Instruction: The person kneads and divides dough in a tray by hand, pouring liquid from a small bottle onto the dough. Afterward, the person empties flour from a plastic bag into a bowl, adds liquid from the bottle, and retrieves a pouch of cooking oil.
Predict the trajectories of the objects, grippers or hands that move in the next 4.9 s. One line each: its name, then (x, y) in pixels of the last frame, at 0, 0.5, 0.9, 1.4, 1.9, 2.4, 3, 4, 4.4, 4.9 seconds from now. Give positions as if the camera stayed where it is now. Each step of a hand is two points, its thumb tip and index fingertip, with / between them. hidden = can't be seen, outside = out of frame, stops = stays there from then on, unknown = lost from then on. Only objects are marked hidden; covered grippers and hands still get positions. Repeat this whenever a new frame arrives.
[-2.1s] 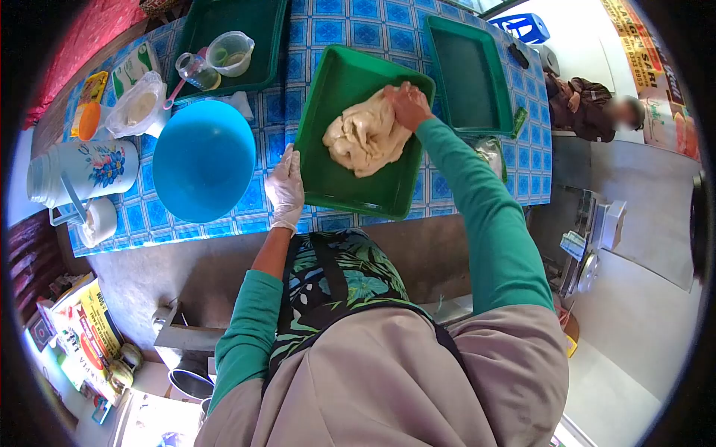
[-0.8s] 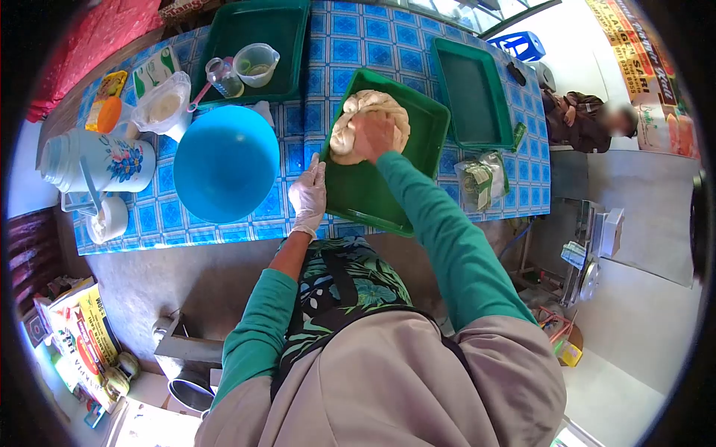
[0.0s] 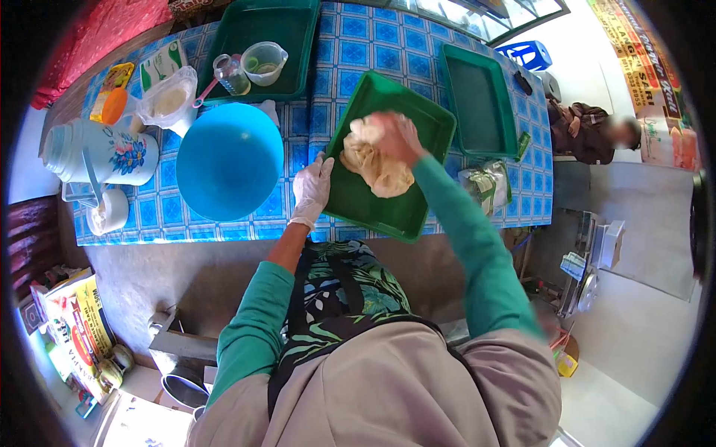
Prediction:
lump of pale dough: (376, 156) (383, 155) (396, 166) (390, 191) (383, 167) (385, 175) (393, 179) (379, 192) (385, 166) (381, 184)
left hand: (332, 159)/(322, 154) (334, 160)/(322, 155) (387, 141)/(386, 122) (385, 163)/(372, 160) (384, 134)/(377, 130) (386, 163)/(384, 150) (393, 157)/(382, 150) (374, 181)/(372, 165) (384, 130)/(373, 136) (379, 169)/(376, 155)
right hand: (373, 143)/(371, 119) (371, 165)/(374, 156) (430, 150)/(428, 145) (419, 152)/(424, 151) (390, 127)/(395, 132) (383, 170)/(388, 159) (416, 156)/(416, 164) (386, 179)/(392, 169) (392, 130)/(397, 134) (390, 166)/(393, 159)

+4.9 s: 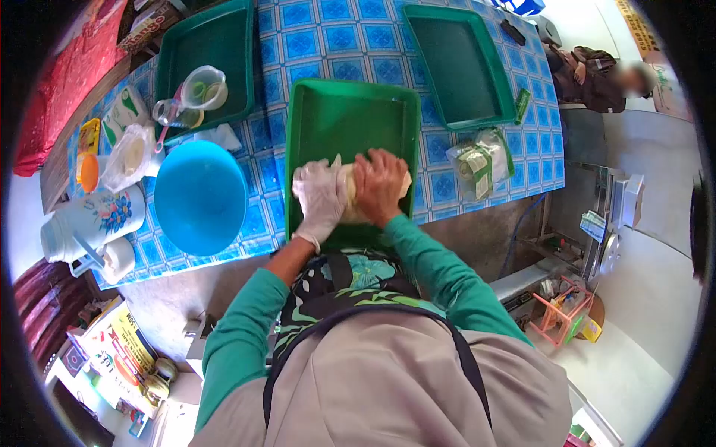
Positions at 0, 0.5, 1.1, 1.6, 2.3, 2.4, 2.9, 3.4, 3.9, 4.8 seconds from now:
lump of pale dough: (350, 190) (351, 158) (350, 174) (355, 160) (358, 200) (353, 208) (352, 157) (346, 188) (349, 177) (349, 187)
left hand: (344, 174)/(340, 158) (342, 121)/(333, 134) (336, 148)/(330, 143) (345, 189)/(325, 133) (361, 150)/(358, 130) (355, 166)/(353, 143) (344, 99)/(338, 103) (344, 168)/(340, 146) (325, 145)/(326, 144) (341, 154)/(334, 142)
right hand: (356, 168)/(360, 158) (358, 112)/(368, 116) (343, 151)/(348, 147) (384, 157)/(374, 130) (369, 145)/(372, 129) (360, 157)/(365, 138) (353, 94)/(361, 95) (352, 156)/(354, 147) (361, 151)/(363, 153) (354, 162)/(362, 159)

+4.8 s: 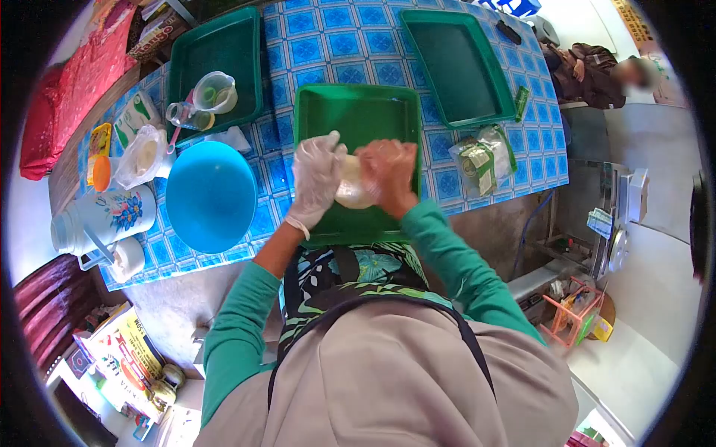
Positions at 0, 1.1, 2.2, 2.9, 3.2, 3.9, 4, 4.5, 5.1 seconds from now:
lump of pale dough: (355, 182) (357, 172) (358, 139) (360, 191) (357, 169) (358, 177) (356, 171) (356, 149) (358, 146)
left hand: (346, 149)/(339, 139) (346, 154)/(336, 133) (355, 124)/(341, 107) (356, 172)/(348, 158) (346, 138)/(338, 134) (348, 165)/(342, 157) (347, 147)/(339, 139) (340, 135)/(338, 125) (279, 224)/(277, 219)
right hand: (359, 158)/(366, 155) (352, 152)/(356, 136) (357, 123)/(359, 108) (361, 172)/(365, 163) (353, 138)/(357, 133) (354, 161)/(356, 151) (353, 143)/(354, 136) (354, 127)/(359, 129) (377, 160)/(377, 155)

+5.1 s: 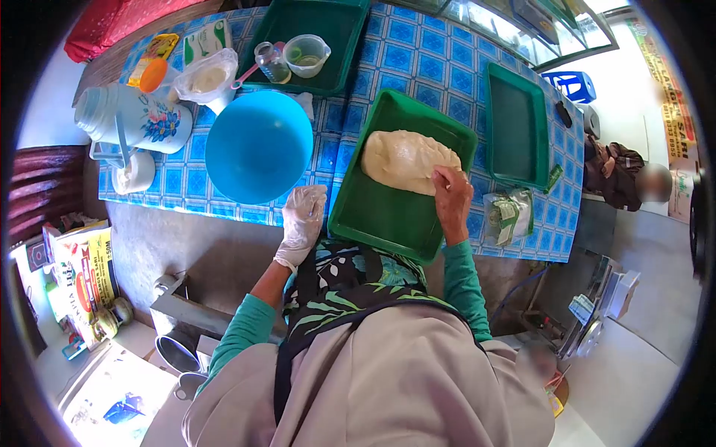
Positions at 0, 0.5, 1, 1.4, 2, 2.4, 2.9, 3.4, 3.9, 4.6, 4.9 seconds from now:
lump of pale dough: (409, 161) (409, 161) (409, 161) (409, 161) (409, 161) (409, 161) (409, 161) (406, 152) (405, 193) (412, 156) (410, 189)
left hand: (322, 200)/(324, 194) (279, 217)/(279, 210) (257, 226)/(256, 220) (253, 224)/(255, 219) (263, 177)/(266, 171) (283, 158)/(287, 152) (303, 166)/(308, 161) (402, 177)/(382, 129) (392, 152)/(375, 154) (424, 118)/(413, 118) (408, 173)/(409, 153)
right hand: (434, 178)/(435, 175) (325, 157)/(327, 156) (325, 159)/(330, 159) (324, 163)/(326, 164) (486, 244)/(482, 244) (472, 339)/(478, 335) (474, 256)/(497, 247) (410, 149)/(412, 135) (440, 201)/(449, 183) (429, 117)/(435, 124) (445, 166)/(454, 157)

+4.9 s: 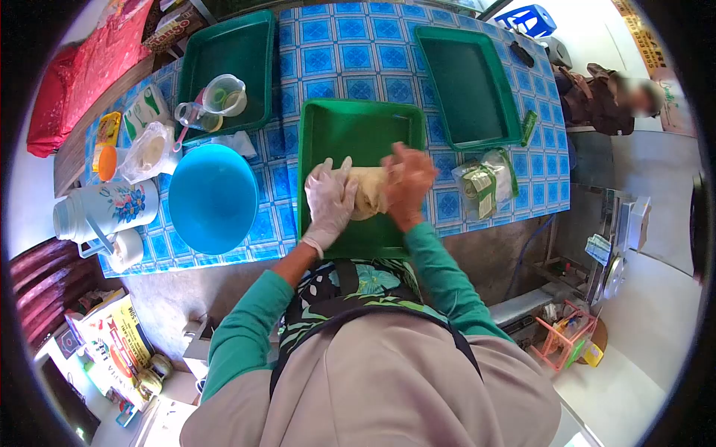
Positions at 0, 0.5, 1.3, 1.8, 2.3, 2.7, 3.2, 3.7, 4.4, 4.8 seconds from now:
lump of pale dough: (366, 191) (361, 151) (361, 151) (360, 184) (361, 164) (355, 165) (352, 203) (358, 167) (356, 163) (355, 162)
left hand: (352, 180)/(347, 159) (351, 120)/(340, 113) (352, 116)/(345, 125) (351, 163)/(344, 143) (356, 162)/(338, 133) (327, 173)/(360, 170) (351, 175)/(353, 157) (354, 117)/(345, 111) (353, 132)/(345, 115) (353, 130)/(344, 115)
right hand: (389, 161)/(396, 148) (365, 111)/(373, 116) (363, 114)/(372, 120) (353, 161)/(357, 148) (388, 173)/(378, 134) (350, 184)/(372, 159) (353, 180)/(358, 163) (363, 122)/(371, 118) (363, 126)/(370, 125) (363, 125)/(369, 124)

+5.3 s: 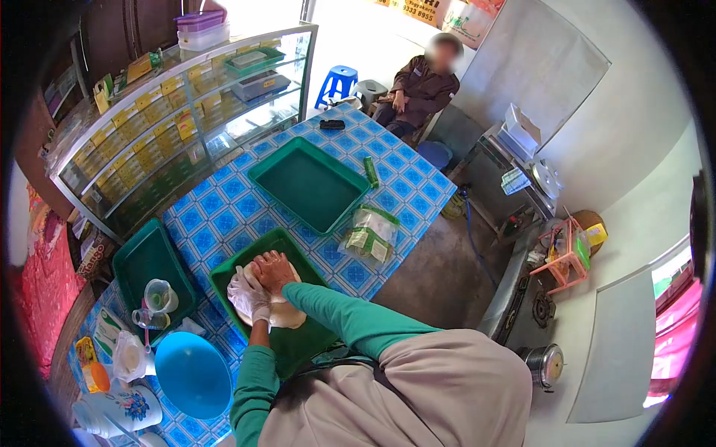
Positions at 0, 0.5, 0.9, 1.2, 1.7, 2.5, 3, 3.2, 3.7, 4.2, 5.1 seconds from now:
lump of pale dough: (272, 295) (271, 295) (272, 296) (271, 295) (269, 298) (270, 295) (270, 295) (270, 295) (270, 295) (269, 296) (273, 320)
left hand: (251, 273)/(239, 266) (250, 273)/(242, 267) (250, 273)/(240, 267) (250, 273)/(239, 266) (249, 272)/(238, 266) (249, 273)/(237, 267) (249, 273)/(238, 267) (249, 274)/(237, 266) (249, 272)/(237, 267) (249, 271)/(236, 265) (277, 320)/(265, 304)
right hand: (254, 265)/(259, 262) (254, 264)/(259, 260) (253, 264)/(259, 261) (254, 264)/(259, 261) (253, 264)/(259, 261) (253, 263)/(259, 261) (254, 264)/(259, 262) (253, 263)/(258, 259) (253, 263)/(258, 260) (250, 261)/(257, 260) (269, 307)/(265, 298)

